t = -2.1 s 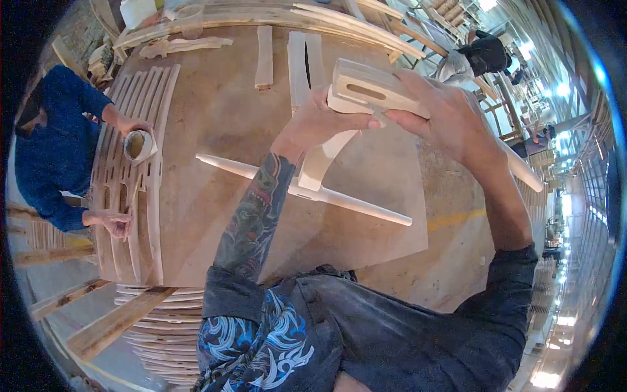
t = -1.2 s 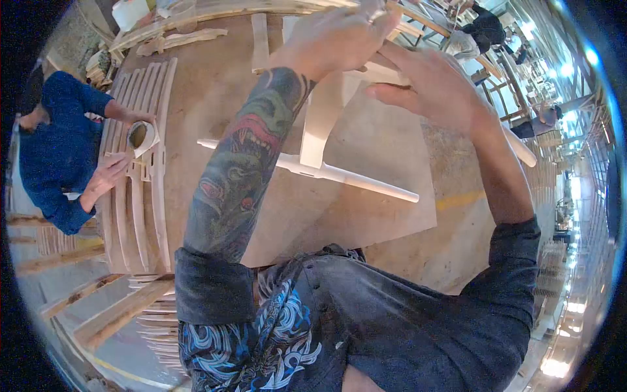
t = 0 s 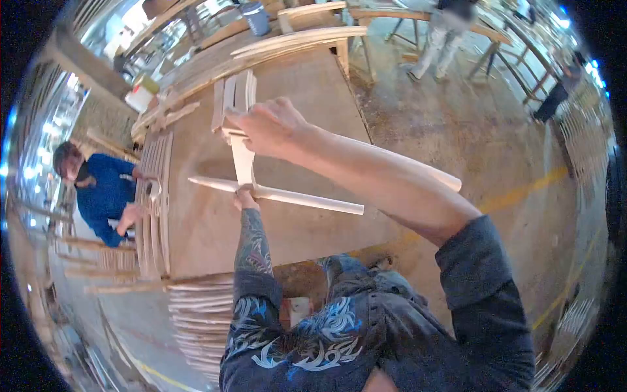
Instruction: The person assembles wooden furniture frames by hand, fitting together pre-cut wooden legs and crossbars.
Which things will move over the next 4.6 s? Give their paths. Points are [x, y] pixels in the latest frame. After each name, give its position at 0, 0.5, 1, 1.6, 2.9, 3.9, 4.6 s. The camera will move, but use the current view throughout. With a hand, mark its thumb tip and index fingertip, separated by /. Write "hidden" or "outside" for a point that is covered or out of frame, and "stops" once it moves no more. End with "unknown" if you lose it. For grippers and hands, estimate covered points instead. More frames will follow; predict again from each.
assembled wooden chair side frame: [243, 160] [230, 159] [231, 157] [201, 157] [233, 82] [448, 44] outside
left hand: [243, 185]/[245, 181] [243, 199]/[244, 193] [236, 196]/[237, 196] [220, 155]/[215, 158] [193, 189]/[191, 189] [405, 12]/[406, 23] outside
right hand: [252, 135]/[237, 116] [215, 120]/[203, 110] [199, 123]/[188, 118] [184, 135]/[173, 133] [216, 16]/[203, 5] [504, 35]/[496, 32] outside

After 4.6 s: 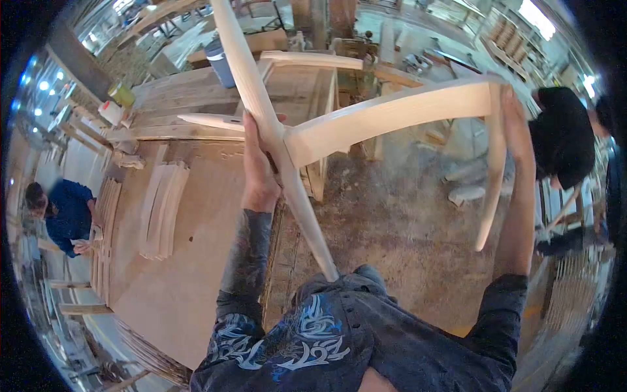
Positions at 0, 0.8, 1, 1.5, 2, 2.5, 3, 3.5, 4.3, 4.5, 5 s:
assembled wooden chair side frame: [392, 111] [253, 102] [250, 103] [248, 82] [247, 90] [247, 90] [247, 90] [247, 90] hidden hidden hidden
long curved wooden leg: [115, 224] [115, 224] hidden hidden hidden hidden hidden hidden [121, 250] [127, 241] [135, 249]
left hand: [242, 120]/[276, 117] [222, 112]/[215, 118] [217, 108]/[209, 114] [246, 189]/[247, 189] [357, 365]/[359, 363] [361, 386]/[361, 386] outside [183, 383]/[187, 382] [109, 256]/[102, 247] [114, 244]/[106, 235] [117, 252]/[109, 244]
right hand: [504, 87]/[493, 83] [258, 43]/[265, 46] [257, 47]/[264, 49] [305, 48]/[304, 47] [316, 391]/outside outside outside [177, 363]/[177, 356] [143, 333]/[146, 328] [136, 329]/[139, 325] [134, 326]/[139, 322]

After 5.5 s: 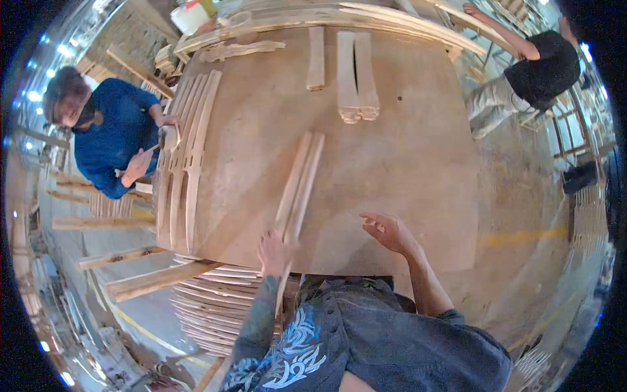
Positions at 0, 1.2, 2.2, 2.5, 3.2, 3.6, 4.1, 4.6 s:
long curved wooden leg: [297, 216] [359, 222] [361, 230] [361, 230] [361, 230] [361, 230] [359, 231] [351, 234]
short slotted wooden leg: [293, 181] [411, 193] [409, 213] stops
curved wooden crossbar: [315, 58] [316, 58] [343, 129] [378, 136] [404, 145] [386, 133] [392, 158] [366, 180]
left hand: [294, 245]/[272, 230] [326, 81]/[308, 73] [319, 161]/[284, 127] [340, 206]/[334, 198] [397, 178]/[395, 163] [398, 172]/[394, 159] [346, 242]/[328, 226] [342, 240]/[328, 225]
right hand: [367, 227]/[365, 216] [390, 205]/[391, 196] [339, 196]/[337, 184] [376, 201]/[372, 188] [450, 199]/[462, 189] [379, 202]/[379, 183] [371, 218]/[371, 204] [358, 231]/[357, 221]

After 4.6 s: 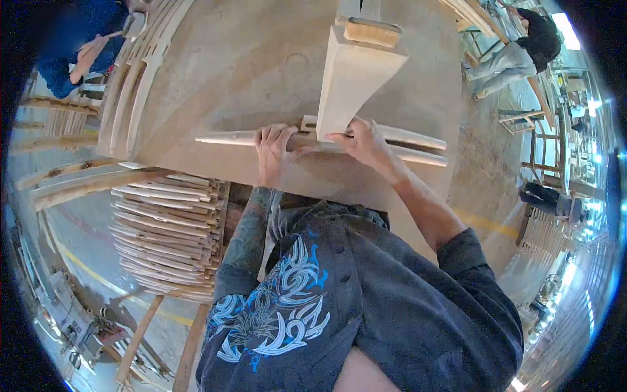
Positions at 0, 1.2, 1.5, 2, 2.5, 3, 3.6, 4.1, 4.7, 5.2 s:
long curved wooden leg: [318, 144] [332, 149] [332, 149] [332, 149] [332, 149] [328, 148] [324, 88] [394, 20] [485, 111] [481, 80]
short slotted wooden leg: [384, 131] [509, 80] [518, 88] [510, 98] [507, 102] [538, 152] [598, 222] [557, 245] [544, 241] [558, 186]
curved wooden crossbar: [349, 88] [373, 96] [363, 101] [351, 111] [356, 96] [353, 116] [495, 63] [550, 181] [546, 202] [549, 146]
left hand: [307, 149]/[295, 128] [394, 57]/[383, 39] [398, 58]/[388, 38] [393, 68]/[392, 32] [411, 22]/outside [277, 71]/[269, 49] [299, 79]/[307, 63] [525, 91]/[506, 62] [572, 182]/[553, 180] [557, 108]/[545, 114]
right hand: [332, 135]/[333, 124] [482, 88]/[484, 46] [498, 100]/[491, 51] [497, 117]/[489, 46] [498, 119]/[488, 47] [424, 112]/[394, 24] unknown

